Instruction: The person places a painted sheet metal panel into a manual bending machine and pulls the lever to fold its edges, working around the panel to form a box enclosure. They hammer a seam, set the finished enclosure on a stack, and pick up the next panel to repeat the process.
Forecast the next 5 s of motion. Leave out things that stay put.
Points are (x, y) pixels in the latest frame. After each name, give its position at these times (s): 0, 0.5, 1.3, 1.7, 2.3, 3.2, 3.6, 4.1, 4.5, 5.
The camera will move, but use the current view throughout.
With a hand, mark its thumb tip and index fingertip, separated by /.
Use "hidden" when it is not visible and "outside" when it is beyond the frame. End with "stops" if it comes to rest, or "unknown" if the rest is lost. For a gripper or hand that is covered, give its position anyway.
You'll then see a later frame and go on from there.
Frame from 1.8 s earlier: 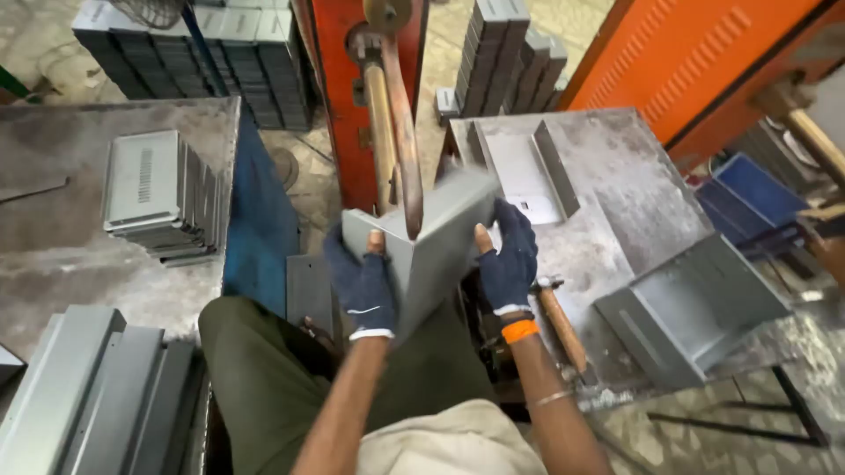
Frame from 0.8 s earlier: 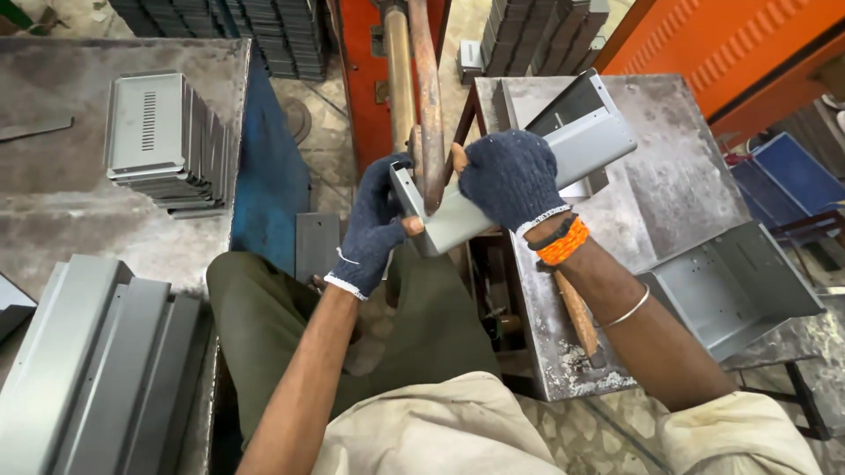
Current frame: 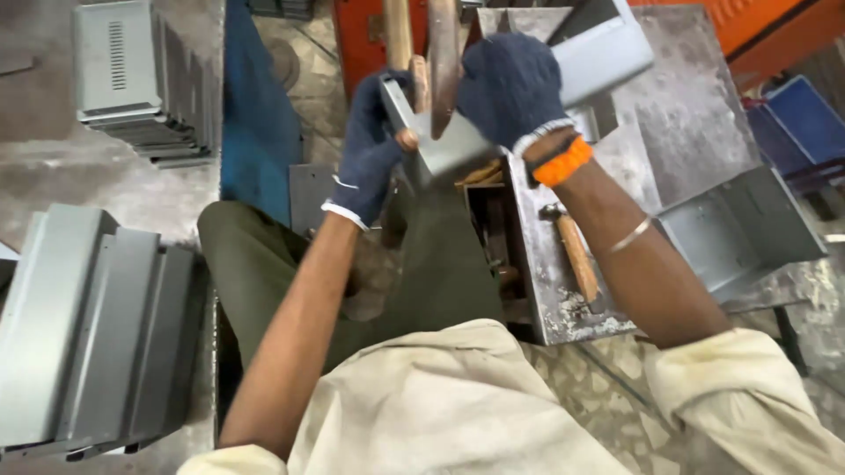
gray sheet metal enclosure with vented ends: (515, 95) (508, 111) (509, 112) (513, 123) (531, 209) (527, 138) (417, 247) (460, 225) (344, 163) (308, 90)
left hand: (421, 143)/(400, 76) (383, 119)/(396, 83) (346, 110)/(405, 103) (344, 118)/(410, 114) (342, 188)/(378, 158) (412, 120)/(427, 119) (311, 203)/(348, 214) (360, 187)/(356, 231) (409, 141)/(377, 169) (391, 84)/(372, 90)
right hand: (473, 83)/(492, 97) (471, 81)/(473, 87) (457, 102)/(470, 103) (471, 110)/(476, 107) (473, 186)/(486, 200) (471, 122)/(487, 127) (484, 172)/(507, 238) (539, 185)/(540, 190) (473, 204)/(488, 140) (421, 163)/(447, 96)

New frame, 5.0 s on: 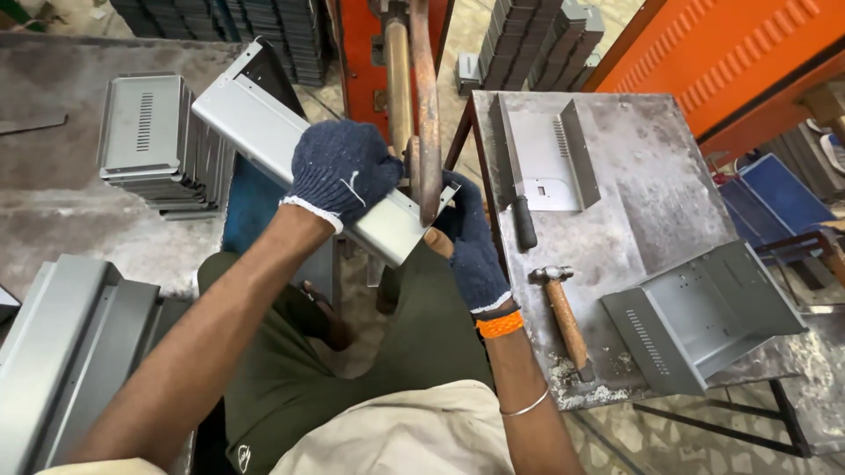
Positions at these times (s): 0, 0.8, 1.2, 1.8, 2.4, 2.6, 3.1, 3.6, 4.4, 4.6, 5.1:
gray sheet metal enclosure with vented ends: (317, 165) (323, 180) (335, 161) (335, 169) (319, 241) (333, 278) (339, 283) (348, 286) (616, 336) (738, 299) (693, 305)
hammer with wooden handle: (565, 321) (565, 321) (565, 321) (565, 321) (586, 335) (568, 324) (544, 387) (543, 354) (567, 316) (572, 309) (572, 309)
left hand: (390, 159)/(373, 164) (400, 182)/(383, 181) (401, 146)/(393, 149) (407, 160)/(397, 155) (394, 223)/(381, 246) (395, 237)/(384, 266) (400, 248)/(392, 271) (406, 248)/(400, 267) (787, 449)/(805, 391) (743, 450)/(775, 424) (663, 358)/(713, 329)
right hand: (415, 229)/(438, 172) (422, 245)/(444, 197) (446, 192)/(450, 162) (446, 201)/(451, 172) (548, 274)/(570, 262) (556, 300)/(563, 306) (552, 320)/(532, 340) (542, 306)/(538, 303) outside outside (762, 347)/(759, 384)

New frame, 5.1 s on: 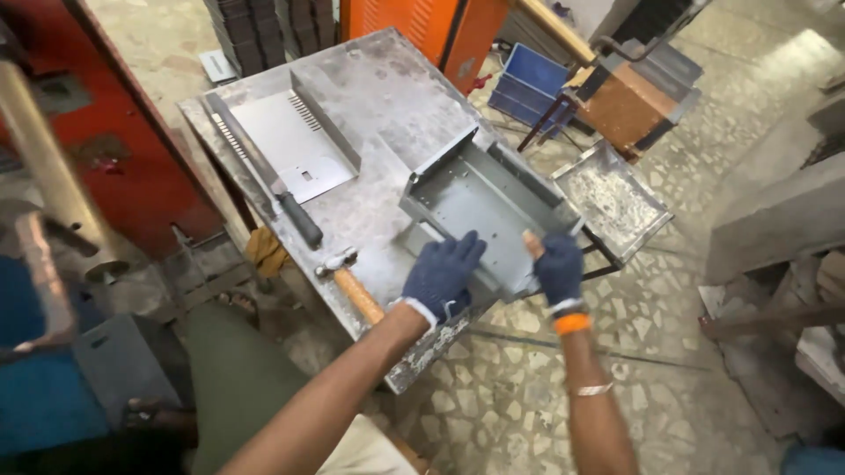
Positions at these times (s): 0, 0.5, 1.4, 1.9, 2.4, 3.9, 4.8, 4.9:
gray sheet metal enclosure with vented ends: (488, 214) (499, 217) (461, 201) (478, 198) stops
gray sheet metal enclosure with vented ends: (456, 251) (454, 245) (431, 241) stops
gray folded sheet metal body panel: outside outside outside outside outside (33, 342) (78, 351) (75, 362)
left hand: (460, 287)/(481, 241) (428, 270)/(443, 247) (408, 268)/(421, 239) (273, 321)/(271, 317) outside outside outside outside
right hand: (526, 232)/(539, 263) (514, 241)/(516, 272) (493, 242)/(497, 254) (290, 313)/(304, 310) outside outside/(2, 390) outside/(65, 385) outside/(52, 402)

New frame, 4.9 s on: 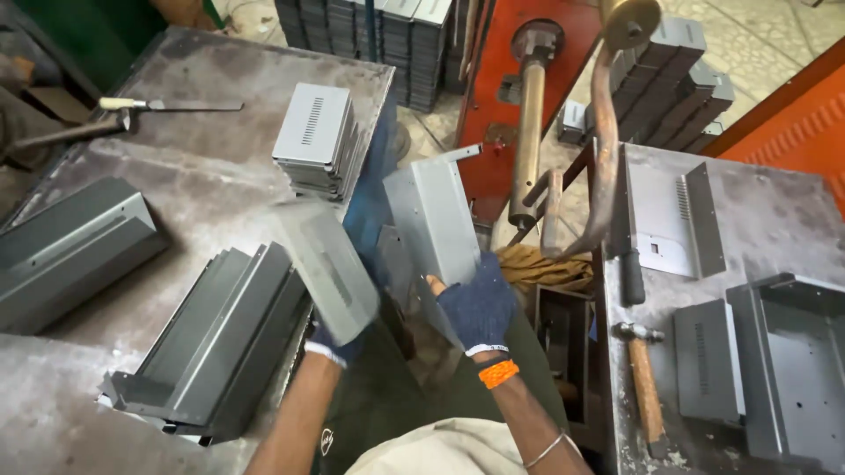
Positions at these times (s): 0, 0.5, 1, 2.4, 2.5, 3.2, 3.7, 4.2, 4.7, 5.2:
gray folded sheet metal body panel: (436, 231) (643, 155) (712, 228) (641, 189) (639, 182) (643, 196) (642, 195) (580, 197) (628, 199) (634, 187)
small gray vented end panel: (326, 270) (365, 256) (451, 241) (542, 209) (542, 199) (548, 211) (539, 235) (551, 281) (612, 293) (609, 283)
left hand: (353, 266)/(358, 254) (396, 252)/(413, 248) (444, 228)/(496, 243) (567, 289)/(519, 182) (559, 281)/(516, 177) (558, 281)/(519, 182) (520, 220)/(534, 210) (496, 215)/(504, 182) (544, 223)/(566, 207) (549, 222)/(571, 205)
right hand: (425, 280)/(478, 254) (619, 196)/(691, 201) (717, 261)/(716, 247) (634, 237)/(631, 232) (632, 231)/(629, 228) (625, 233)/(622, 231) (633, 231)/(648, 235) (643, 236)/(631, 233) (678, 248)/(666, 232) (688, 242)/(676, 229)

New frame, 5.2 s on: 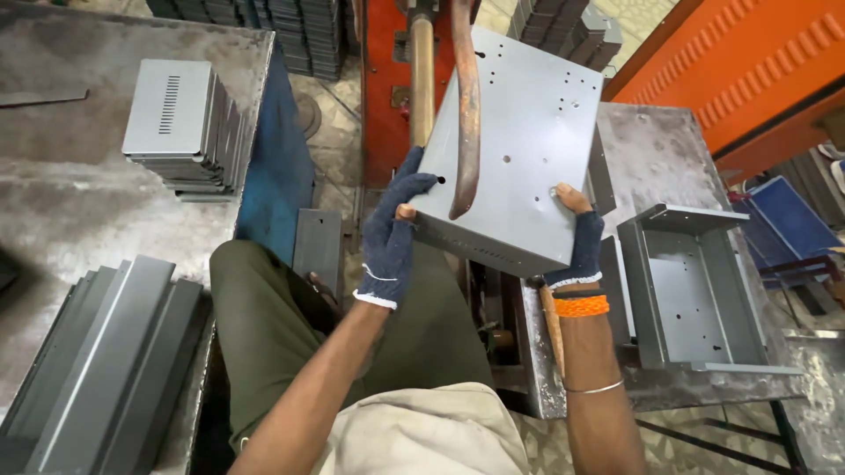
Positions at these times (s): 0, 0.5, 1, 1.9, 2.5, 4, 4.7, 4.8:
gray folded sheet metal body panel: (508, 148) (517, 142) (516, 136) (492, 133) (449, 135) (458, 236) (525, 204) (532, 196)
small gray vented end panel: (486, 251) (490, 250) (511, 241) (478, 237) (427, 236) (410, 233) (427, 219) (430, 215)
left hand: (410, 201)/(435, 178) (416, 199)/(441, 184) (468, 229)/(453, 182) (421, 230)/(375, 167) (367, 217)/(347, 176) (440, 193)/(409, 168) (447, 224)/(428, 157) (450, 229)/(431, 162)
right hand: (565, 194)/(556, 182) (567, 199)/(567, 190) (574, 171)/(572, 163) (549, 176)/(529, 167) (509, 178)/(504, 166) (469, 185)/(470, 194) (504, 169)/(518, 187) (505, 168)/(519, 188)

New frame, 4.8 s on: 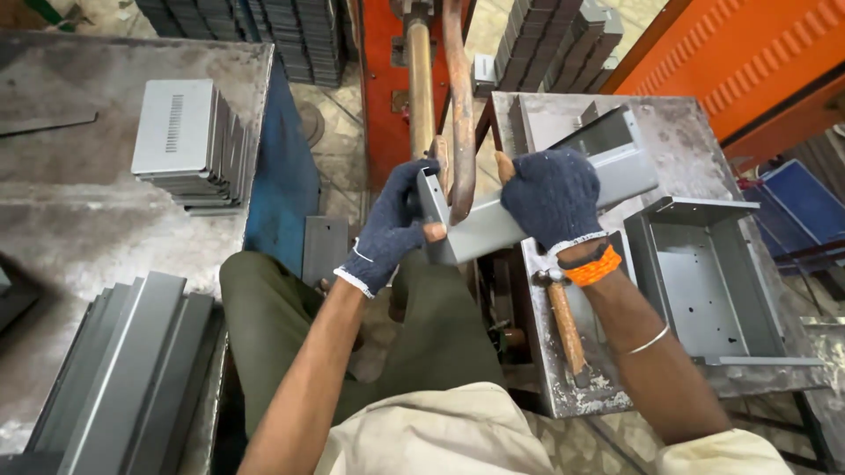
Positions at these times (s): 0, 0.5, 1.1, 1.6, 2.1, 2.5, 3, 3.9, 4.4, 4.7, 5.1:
hammer with wooden handle: (564, 323) (564, 323) (564, 323) (564, 323) (560, 321) (559, 320) (561, 445) (562, 313) stops
gray folded sheet metal body panel: (535, 195) (539, 198) (536, 185) (531, 194) (450, 327) (488, 307) (497, 304) (418, 292) (344, 190) (336, 163) (344, 161)
small gray vented end panel: (434, 218) (433, 226) (433, 203) (433, 222) (445, 307) (506, 256) (509, 241) (511, 268) (462, 233) (460, 221) (464, 223)
left hand: (454, 231)/(433, 166) (452, 240)/(434, 175) (451, 205)/(435, 143) (421, 180)/(431, 164) (361, 260)/(387, 268) (410, 254)/(409, 286) (412, 266)/(429, 280) (414, 246)/(412, 278) (398, 168)/(385, 175) (398, 155)/(383, 154) (400, 157)/(390, 156)
right hand: (506, 168)/(521, 188) (503, 172)/(521, 190) (502, 146)/(517, 171) (496, 169)/(510, 187) (543, 267)/(533, 295) (554, 302)/(575, 295) (522, 413)/(554, 390) (551, 296)/(557, 289) (458, 239)/(476, 171) (455, 232)/(476, 178) (458, 225)/(477, 173)

